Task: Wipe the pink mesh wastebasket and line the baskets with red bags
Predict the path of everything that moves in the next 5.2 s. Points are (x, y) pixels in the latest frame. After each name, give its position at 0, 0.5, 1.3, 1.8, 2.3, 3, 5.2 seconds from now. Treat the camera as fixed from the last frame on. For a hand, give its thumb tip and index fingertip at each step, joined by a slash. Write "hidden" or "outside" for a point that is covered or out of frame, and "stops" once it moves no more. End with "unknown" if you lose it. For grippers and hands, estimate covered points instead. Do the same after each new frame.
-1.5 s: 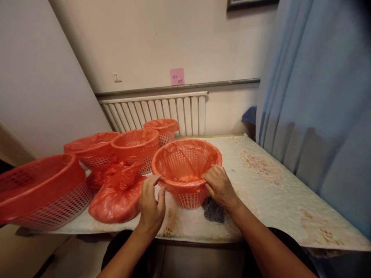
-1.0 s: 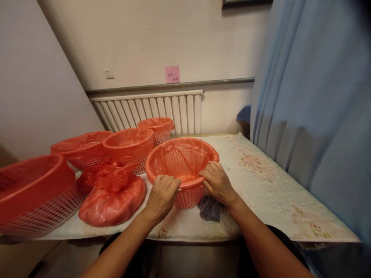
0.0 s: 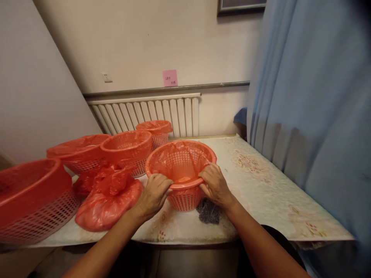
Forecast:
pink mesh wastebasket: (182, 181) (182, 180) (183, 179) (183, 180) (183, 179) (181, 175) (236, 127)
red plastic bag liner: (181, 164) (182, 164) (182, 163) (182, 164) (183, 163) (181, 162) (237, 118)
left hand: (173, 189)/(174, 186) (174, 188)/(173, 188) (173, 187)/(175, 188) (176, 189)/(177, 189) (176, 190)/(177, 187) (152, 194)/(146, 182) (183, 190)/(183, 185)
right hand: (199, 181)/(198, 180) (201, 180)/(198, 179) (202, 179)/(199, 178) (194, 185)/(192, 185) (192, 186)/(192, 186) (203, 182)/(199, 179) (242, 137)/(242, 131)

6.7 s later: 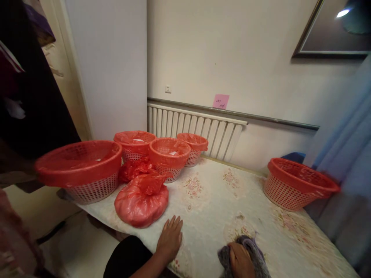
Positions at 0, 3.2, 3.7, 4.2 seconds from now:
pink mesh wastebasket: (86, 174) (82, 173) (77, 174) (74, 168)
red plastic bag with white paper waste: (81, 160) (81, 163) (78, 168) (74, 156)
left hand: (179, 234)/(183, 221) (90, 173)/(88, 163) (80, 191)/(83, 189) (63, 178)/(63, 181)

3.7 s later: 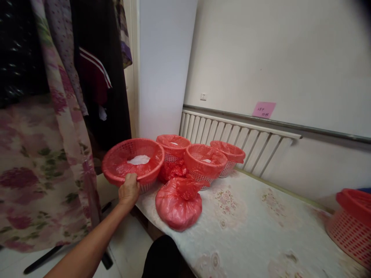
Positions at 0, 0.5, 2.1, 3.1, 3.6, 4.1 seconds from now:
pink mesh wastebasket: (134, 166) (138, 161) (283, 249) (280, 254) stops
red plastic bag with white paper waste: (134, 161) (136, 151) (284, 234) (272, 230) (281, 234) (289, 236)
left hand: (136, 181)/(138, 180) (133, 169)/(133, 171) (266, 266)/(276, 250) (236, 227)/(235, 222) (242, 226)/(244, 219) (253, 222)/(255, 220)

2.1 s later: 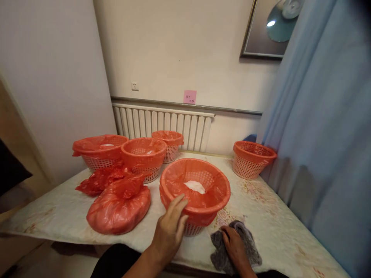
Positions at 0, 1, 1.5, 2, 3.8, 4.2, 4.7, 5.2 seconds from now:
red plastic bag with white paper waste: (195, 188) (194, 189) (195, 189) (198, 187) (191, 183) (190, 182) (193, 184) (191, 178)
dark gray cloth: (235, 246) (223, 241) stops
left hand: (182, 216)/(187, 201) (168, 201)/(168, 197) (167, 198)/(168, 192) (172, 191)/(172, 189) (155, 173)/(154, 173) (150, 156)/(150, 155) unknown

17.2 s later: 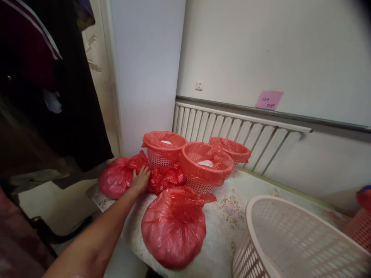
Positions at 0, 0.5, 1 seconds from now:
left hand: (145, 179)/(151, 172) (143, 201)/(149, 189) (160, 265)/(164, 243)

